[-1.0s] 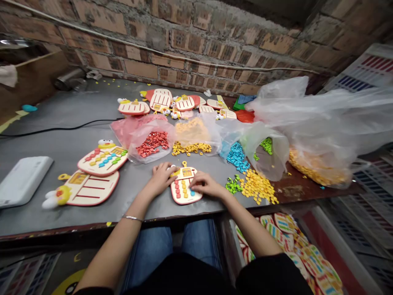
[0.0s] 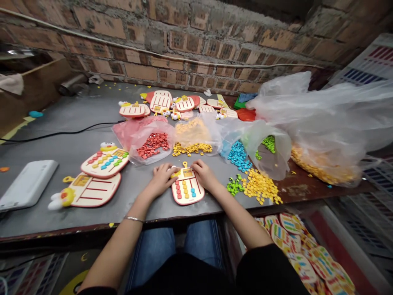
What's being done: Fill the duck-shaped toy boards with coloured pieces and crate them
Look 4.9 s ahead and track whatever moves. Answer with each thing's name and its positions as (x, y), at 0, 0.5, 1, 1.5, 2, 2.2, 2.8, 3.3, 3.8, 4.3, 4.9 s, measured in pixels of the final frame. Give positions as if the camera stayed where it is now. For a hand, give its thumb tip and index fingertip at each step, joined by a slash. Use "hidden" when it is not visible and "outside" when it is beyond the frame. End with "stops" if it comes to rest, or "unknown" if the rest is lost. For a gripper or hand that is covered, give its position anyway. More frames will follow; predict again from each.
right hand: (194, 170)/(189, 171) (196, 171)/(193, 172) (194, 172)/(190, 173) (194, 180)/(188, 175) (204, 178)/(200, 172) (231, 157)/(229, 155) (236, 161)/(231, 157) (198, 169)/(197, 171) (197, 177)/(194, 172) (204, 175)/(200, 170) (231, 160)/(227, 156)

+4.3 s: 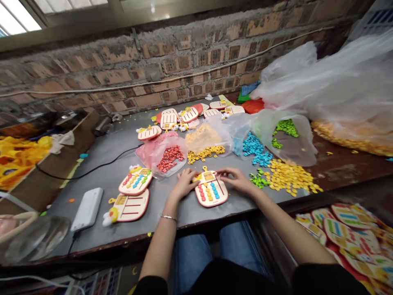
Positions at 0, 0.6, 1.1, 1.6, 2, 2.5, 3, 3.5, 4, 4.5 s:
left hand: (200, 181)/(202, 173) (199, 180)/(202, 173) (199, 181)/(202, 173) (200, 181)/(203, 174) (204, 184)/(208, 180) (208, 189)/(206, 184) (209, 191)/(207, 180) stops
right hand: (220, 176)/(216, 172) (248, 156)/(242, 153) (237, 160)/(233, 158) (224, 164)/(223, 164) (250, 166)/(249, 164) (224, 172)/(222, 172) (221, 182)/(218, 183) (253, 167)/(249, 166) (216, 174)/(214, 177) (212, 171)/(212, 172)

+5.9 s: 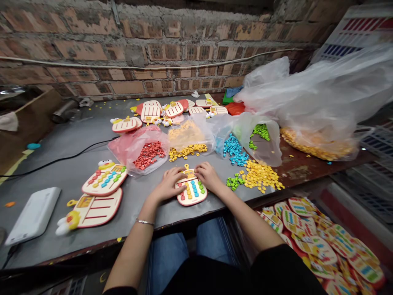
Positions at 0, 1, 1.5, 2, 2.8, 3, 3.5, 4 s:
left hand: (187, 186)/(188, 179) (186, 186)/(189, 179) (186, 186)/(189, 179) (186, 187)/(188, 179) (186, 188)/(188, 180) (186, 189)/(188, 181) (188, 202)/(189, 179) (189, 205)/(189, 179)
right hand: (195, 173)/(194, 174) (242, 171)/(240, 170) (218, 175)/(216, 175) (204, 170)/(204, 170) (197, 171)/(196, 174) (194, 171)/(194, 175) (193, 173)/(194, 170) (195, 176)/(195, 172)

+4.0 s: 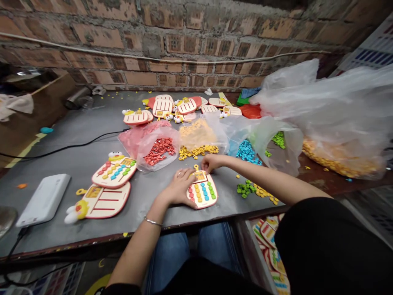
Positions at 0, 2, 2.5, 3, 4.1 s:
cream duck-shaped toy board: (187, 106) (187, 106) (187, 106) (186, 104) (190, 196)
left hand: (199, 208)/(200, 180) (194, 177)/(191, 174) (194, 179)/(193, 175) (194, 178)/(192, 174) (182, 196)/(180, 184)

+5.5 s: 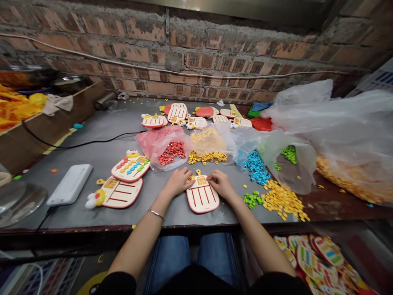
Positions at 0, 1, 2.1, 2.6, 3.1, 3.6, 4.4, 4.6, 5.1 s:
right hand: (210, 180)/(209, 182) (200, 187)/(199, 188) (182, 161)/(178, 159) (180, 155)/(177, 155) (214, 175)/(214, 175) (210, 179)/(207, 182) (192, 199)/(191, 201) (208, 188)/(203, 187) (209, 185)/(207, 189)

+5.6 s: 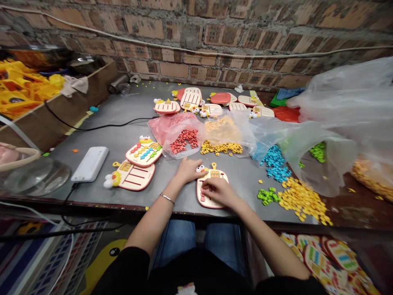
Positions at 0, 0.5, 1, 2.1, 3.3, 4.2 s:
right hand: (203, 188)/(204, 188) (191, 145)/(189, 146) (223, 162)/(223, 161) (220, 181)/(219, 184) (208, 182)/(203, 171) (213, 187)/(206, 178)

